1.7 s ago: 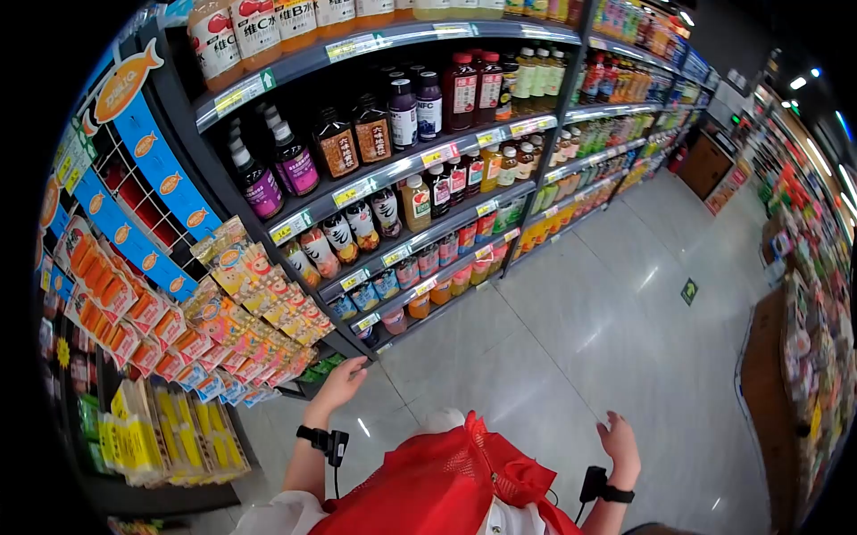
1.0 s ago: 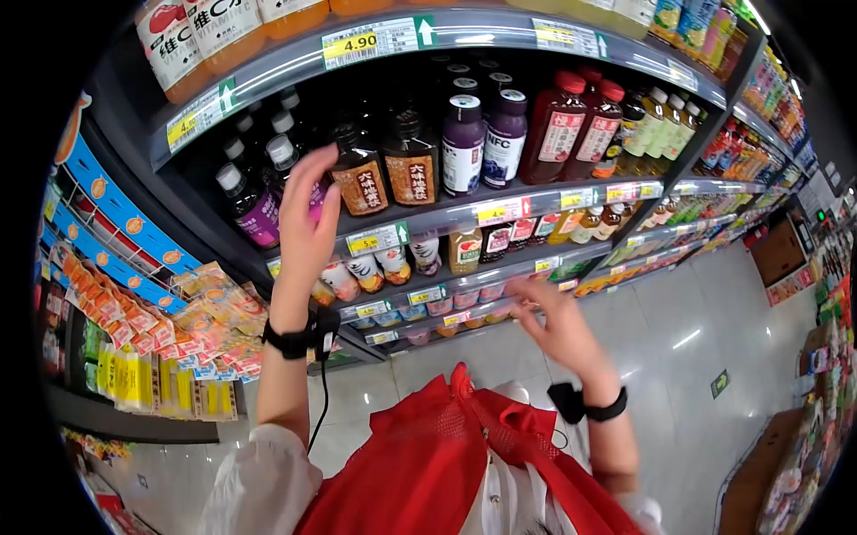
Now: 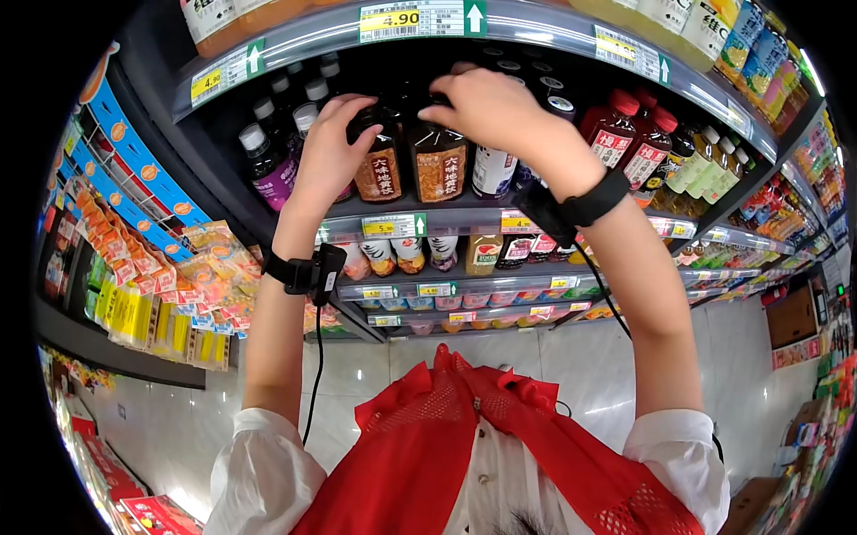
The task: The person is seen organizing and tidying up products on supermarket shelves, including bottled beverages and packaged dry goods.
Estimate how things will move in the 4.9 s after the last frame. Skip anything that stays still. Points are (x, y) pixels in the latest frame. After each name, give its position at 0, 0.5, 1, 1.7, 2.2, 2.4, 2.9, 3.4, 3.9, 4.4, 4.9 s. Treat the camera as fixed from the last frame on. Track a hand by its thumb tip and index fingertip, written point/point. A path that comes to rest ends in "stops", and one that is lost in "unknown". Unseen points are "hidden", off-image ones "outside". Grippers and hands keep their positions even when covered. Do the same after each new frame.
purple NFC juice bottle: (493, 166) (493, 166) (493, 166) (508, 143) (511, 132) stops
purple NFC juice bottle: (526, 174) (526, 174) (542, 146) (552, 143) (552, 135) stops
left hand: (377, 123)/(373, 97) (441, 133)/(460, 90) (455, 117)/(473, 80) (546, 100)/(553, 77) (550, 58)/(557, 46) (546, 68)/(554, 55) (567, 79)/(567, 67) (638, 94)/(638, 81) (771, 246)/(781, 238) (775, 334)/(775, 326) (798, 302)/(796, 296)
right hand: (432, 111)/(446, 92) (486, 102)/(518, 96) (519, 84)/(537, 71) (580, 106)/(572, 85) (578, 52)/(581, 42) (581, 61)/(581, 51) (595, 78)/(600, 67) (688, 136)/(694, 123) (760, 288)/(762, 283) (802, 371)/(800, 371) (806, 344)/(804, 343)

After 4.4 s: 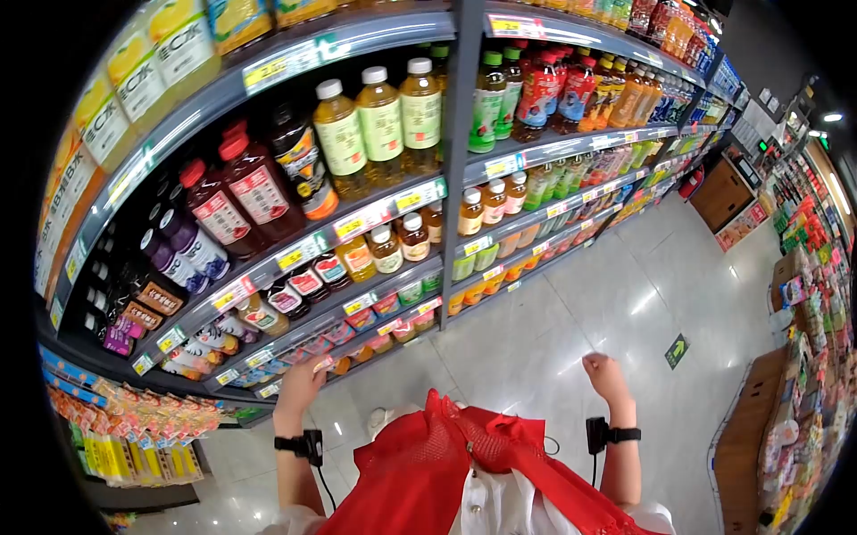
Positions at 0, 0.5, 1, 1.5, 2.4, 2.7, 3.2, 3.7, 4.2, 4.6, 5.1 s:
red-label iced tea bottle: (576, 94) (576, 94) (576, 94) (576, 94) (587, 99) (585, 98) (589, 97) (586, 96) (593, 98) stops
red-label iced tea bottle: (554, 86) (554, 86) (554, 86) (554, 86) (581, 94) (580, 92) (577, 88) (575, 89) (574, 87) (576, 83) (586, 92)
left hand: (325, 367)/(326, 353) (505, 239)/(502, 230) (596, 113)/(598, 110) (644, 67)/(645, 58) (677, 76)/(677, 71) (676, 73)/(677, 69) (673, 70)/(673, 66) (671, 69)/(667, 60) (671, 67)/(667, 57) (676, 67)/(671, 59) (685, 74)/(681, 68)
right hand: (585, 357)/(585, 355) (639, 273)/(635, 273) (654, 169)/(652, 169) (656, 65)/(657, 60) (683, 81)/(681, 76) (681, 80)/(681, 75) (681, 77)/(678, 73) (675, 71)/(671, 65) (681, 74)/(678, 69) stops

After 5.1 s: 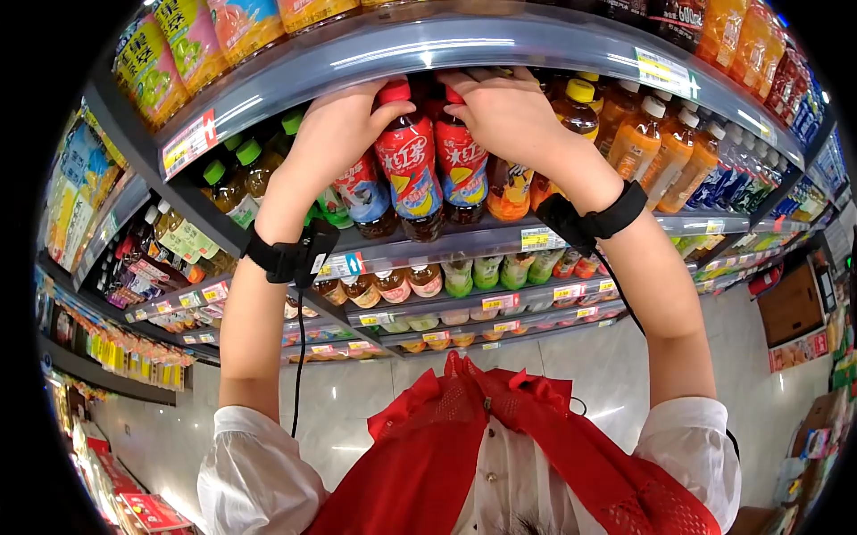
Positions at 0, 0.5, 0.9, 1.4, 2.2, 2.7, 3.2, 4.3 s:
red-label iced tea bottle: (462, 159) (461, 161) (458, 154) (447, 149) (476, 133) stops
red-label iced tea bottle: (408, 162) (405, 158) (404, 159) (394, 155) (420, 140) stops
left hand: (408, 102)/(397, 74) (396, 98)/(381, 80) (381, 113)/(373, 84) (298, 135)/(294, 110) (298, 146)/(301, 131) (548, 322)/(563, 310) (657, 402)/(659, 385) (820, 350)/(820, 343)
right hand: (457, 107)/(444, 73) (451, 106)/(441, 75) (432, 102)/(428, 79) (336, 123)/(343, 97) (448, 267)/(449, 252) (673, 431)/(672, 429) (756, 480)/(755, 478) (828, 401)/(828, 400)

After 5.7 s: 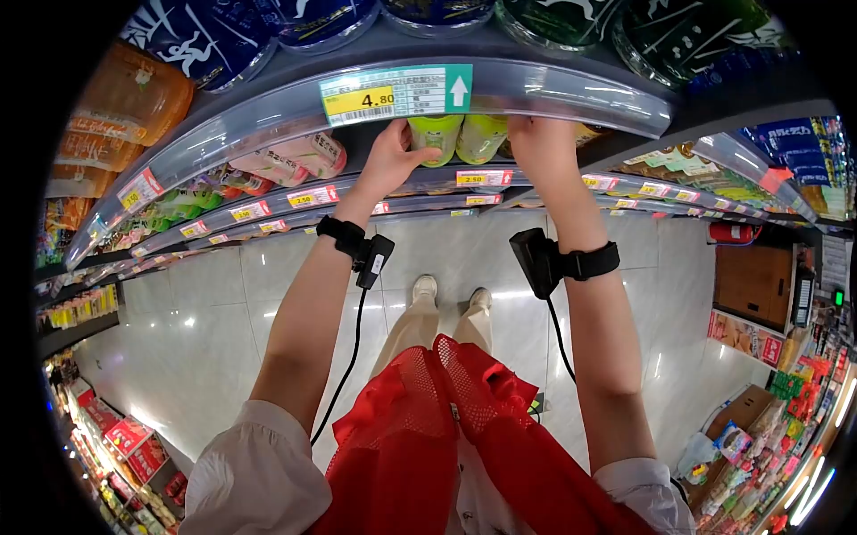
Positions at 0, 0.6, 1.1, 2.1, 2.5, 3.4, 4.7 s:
lime-green drink bottle: (436, 117) (436, 117) (442, 113) (393, 154) (339, 152) stops
pink-label drink bottle: (316, 151) (316, 151) (316, 151) (316, 151) (292, 261) (325, 147) (325, 147)
left hand: (439, 151)/(426, 117) (444, 103)/(443, 70) (492, 70)/(468, 34) (358, 108)/(347, 81) (221, 187)/(200, 167) (171, 181)/(171, 152) (83, 287)/(78, 268)
right hand: (509, 96)/(504, 84) (628, 186)/(667, 154) (703, 296)/(742, 254) (553, 320)/(596, 255) (578, 373)/(616, 316) (426, 370)/(433, 309) (83, 289)/(90, 275)

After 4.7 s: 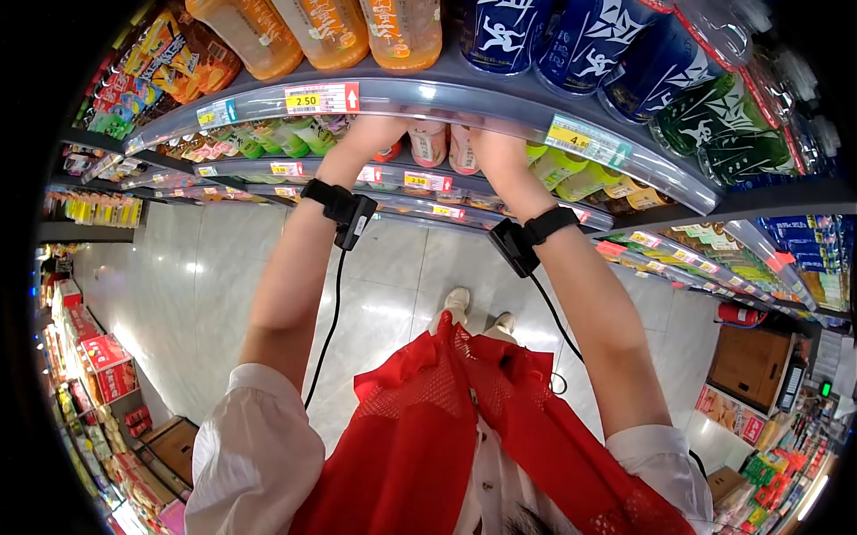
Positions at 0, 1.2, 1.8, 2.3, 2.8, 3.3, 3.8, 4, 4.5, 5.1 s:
left hand: (422, 109)/(418, 91) (182, 141)/(183, 134) (184, 130)/(189, 124) (171, 136)/(177, 131) (163, 139)/(170, 130) (168, 138)/(172, 129) (144, 164)/(142, 154) (152, 153)/(153, 147) (150, 156)/(153, 152) (144, 161)/(145, 152)
right hand: (461, 112)/(465, 111) (185, 148)/(195, 135) (201, 123)/(202, 116) (188, 130)/(192, 121) (197, 127)/(202, 118) (189, 129)/(190, 121) (161, 172)/(156, 160) (154, 161)/(156, 151) (146, 157)/(150, 154) (147, 158)/(153, 154)

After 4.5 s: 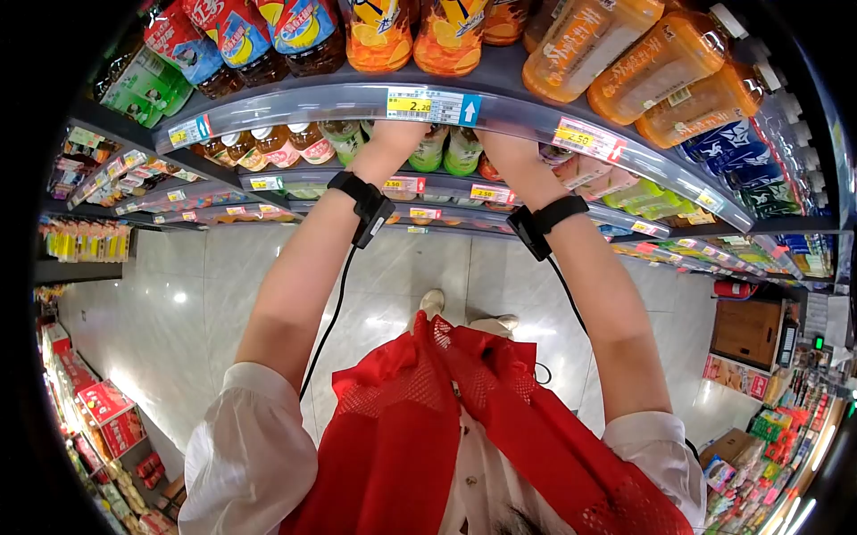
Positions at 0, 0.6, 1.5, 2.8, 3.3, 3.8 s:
left hand: (427, 108)/(427, 103) (453, 113)/(451, 94) (315, 106)/(314, 93) (729, 407)/(729, 396) (739, 484)/(739, 481) (723, 519)/(723, 516)
right hand: (475, 110)/(479, 109) (486, 115)/(495, 114) (420, 165)/(432, 121) (711, 477)/(706, 479) outside outside

